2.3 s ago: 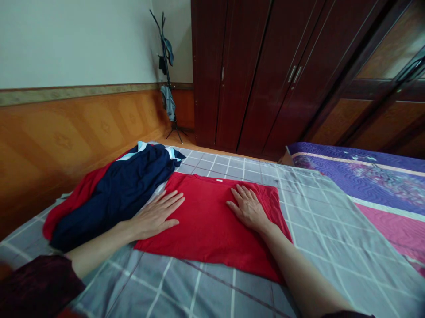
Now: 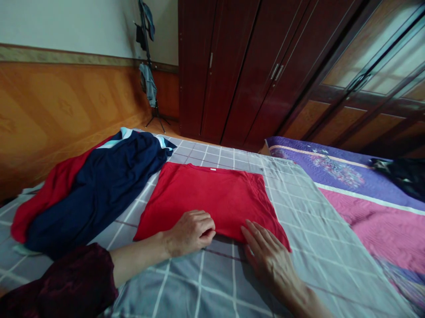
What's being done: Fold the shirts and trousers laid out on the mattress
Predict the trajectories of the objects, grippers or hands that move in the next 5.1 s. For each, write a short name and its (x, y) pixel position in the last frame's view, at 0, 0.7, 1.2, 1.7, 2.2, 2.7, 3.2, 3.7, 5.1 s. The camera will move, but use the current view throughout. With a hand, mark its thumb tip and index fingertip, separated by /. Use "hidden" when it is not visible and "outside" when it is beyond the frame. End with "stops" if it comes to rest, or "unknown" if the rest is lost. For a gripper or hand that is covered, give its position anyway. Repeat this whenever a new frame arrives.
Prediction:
left hand: (212, 229)/(210, 235) (211, 230)/(210, 237) (217, 235)/(218, 235) (183, 243)/(193, 214) (200, 194)/(201, 178) (199, 194)/(200, 178) (199, 194)/(200, 179) (198, 194)/(200, 180) (185, 174)/(180, 163)
right hand: (251, 245)/(240, 230) (270, 249)/(258, 233) (278, 243)/(261, 226) (262, 230)/(268, 208) (204, 199)/(209, 182) (227, 185)/(230, 175) (243, 170)/(246, 178) (244, 169)/(244, 176) (244, 171)/(242, 174)

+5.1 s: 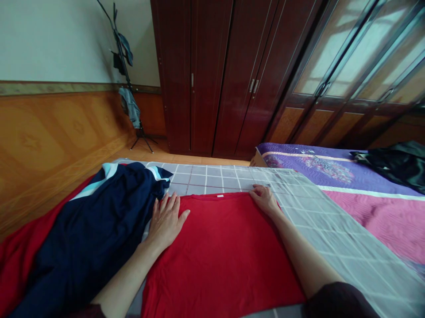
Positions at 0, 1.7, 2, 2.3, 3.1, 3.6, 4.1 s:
red shirt: (219, 247) (221, 254) (207, 255) (191, 250) (194, 246) stops
left hand: (189, 211)/(181, 196) (166, 195)/(167, 195) (169, 197)/(172, 202) (167, 194)/(177, 203) (180, 217)/(179, 195) (173, 216)/(177, 195) (162, 205)/(161, 188)
right hand: (252, 192)/(250, 195) (293, 251)/(292, 251) (247, 222)/(246, 222) (160, 270)/(157, 269) (178, 305)/(166, 283) (185, 314)/outside outside

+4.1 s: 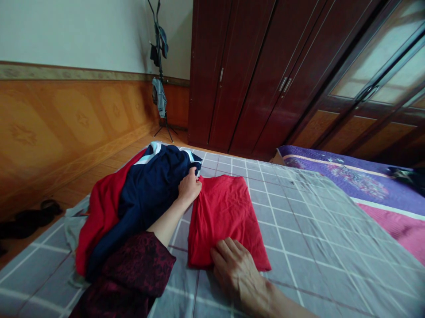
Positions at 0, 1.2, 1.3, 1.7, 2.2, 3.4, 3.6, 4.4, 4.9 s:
left hand: (199, 182)/(198, 168) (235, 242)/(240, 219) (229, 254)/(237, 226) (226, 264)/(237, 227) (222, 264)/(231, 218) (229, 243)/(232, 211) (223, 212)/(227, 196) (220, 195)/(221, 182) (231, 205)/(226, 189)
right hand: (220, 261)/(215, 267) (276, 271)/(264, 274) (279, 271)/(269, 277) (247, 252)/(235, 245) (233, 227)/(227, 206) (226, 234)/(226, 208) (226, 232)/(226, 207) (223, 242)/(225, 208) (224, 243)/(227, 207)

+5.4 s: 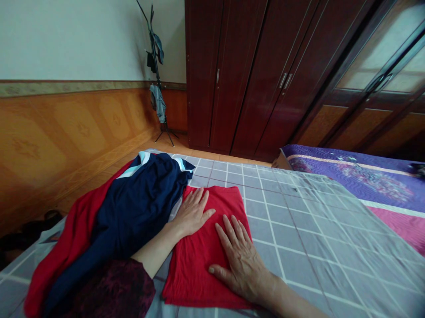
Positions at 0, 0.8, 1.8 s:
left hand: (214, 211)/(208, 193) (242, 276)/(239, 228) (220, 219)/(219, 200)
right hand: (212, 270)/(217, 226) (238, 217)/(232, 204) (216, 260)/(214, 226)

